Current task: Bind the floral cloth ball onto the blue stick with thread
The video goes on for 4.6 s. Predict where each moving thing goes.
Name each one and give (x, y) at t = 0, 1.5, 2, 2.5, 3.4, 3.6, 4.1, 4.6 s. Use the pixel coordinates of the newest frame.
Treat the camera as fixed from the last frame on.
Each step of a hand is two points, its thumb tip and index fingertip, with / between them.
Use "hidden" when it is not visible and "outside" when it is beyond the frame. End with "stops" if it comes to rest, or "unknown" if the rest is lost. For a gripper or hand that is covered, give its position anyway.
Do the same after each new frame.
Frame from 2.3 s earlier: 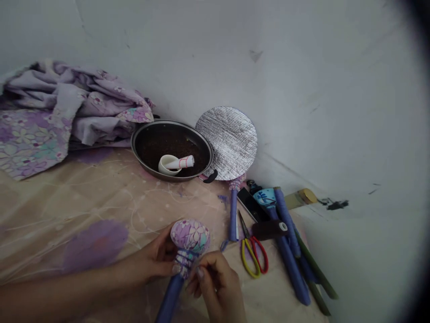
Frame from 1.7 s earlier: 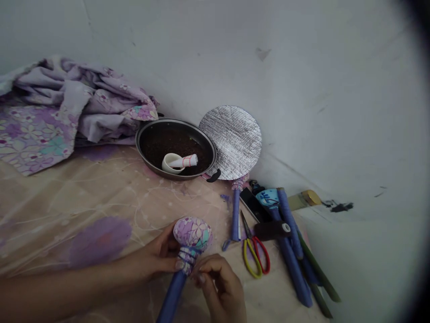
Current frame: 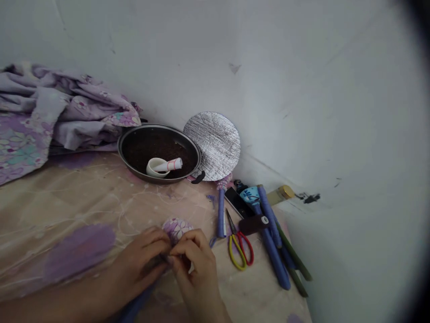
red and yellow handled scissors: (238, 242) hidden hidden (197, 282) (197, 280) (197, 281) (237, 265) (243, 263)
left hand: (169, 262)/(171, 263) (170, 246)/(161, 252) (172, 249)/(162, 256) (172, 251)/(162, 258) (171, 252)/(162, 260) (173, 252)/(162, 259) (172, 236)/(165, 243) (174, 239)/(171, 248)

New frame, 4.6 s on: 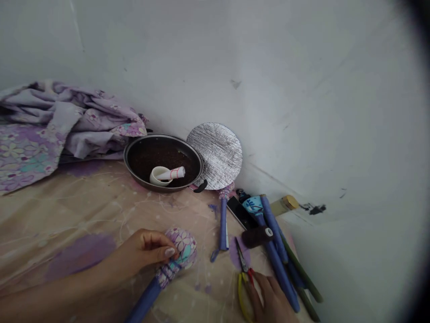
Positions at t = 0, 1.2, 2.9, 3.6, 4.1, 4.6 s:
dark brown thread spool: (257, 236) (257, 236) (257, 236) (263, 235) (262, 238) (188, 297)
right hand: (250, 281)/(245, 275) (186, 268)/(179, 281) (185, 260)/(195, 232) (232, 216)/(231, 209) (266, 235)/(268, 226) (223, 262)/(205, 259)

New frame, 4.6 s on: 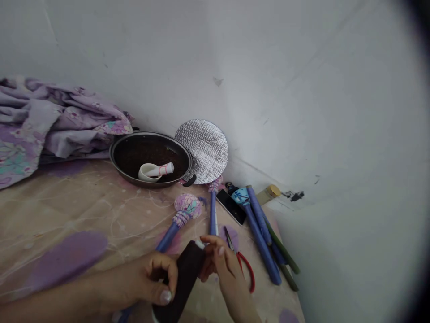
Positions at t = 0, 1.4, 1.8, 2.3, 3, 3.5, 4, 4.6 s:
dark brown thread spool: (180, 281) (189, 273) (187, 268) (184, 269) (182, 276) (189, 279) (182, 284) (182, 284)
left hand: (172, 304)/(163, 299) (172, 277)/(165, 282) (186, 278)/(181, 284) (183, 234)/(172, 246) (184, 251)/(172, 257) (180, 236)/(164, 241) (186, 234)/(171, 237) (176, 238)/(161, 244)
right hand: (210, 245)/(196, 246) (201, 257)/(197, 242) (191, 261)/(196, 251) (204, 252)/(193, 243) (197, 268)/(190, 251) (188, 306)/(186, 260) (199, 271)/(188, 255) (198, 266)/(190, 261)

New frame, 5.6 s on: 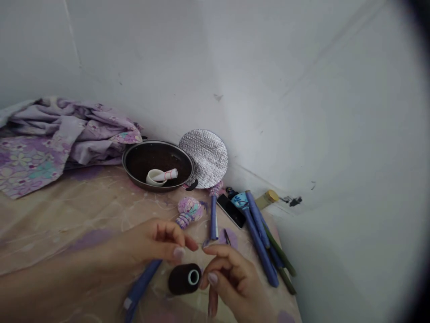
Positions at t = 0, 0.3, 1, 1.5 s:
left hand: (188, 253)/(173, 255) (209, 278)/(191, 271) (214, 232)/(200, 239) (215, 223)/(207, 238)
right hand: (205, 274)/(196, 257) (223, 269)/(215, 253) (214, 232)/(207, 232) (224, 221)/(216, 236)

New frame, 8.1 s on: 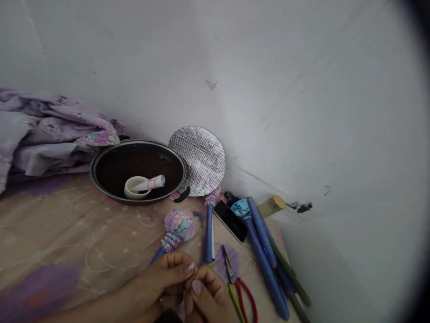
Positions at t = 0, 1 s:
left hand: (195, 263)/(183, 281) (199, 263)/(191, 276)

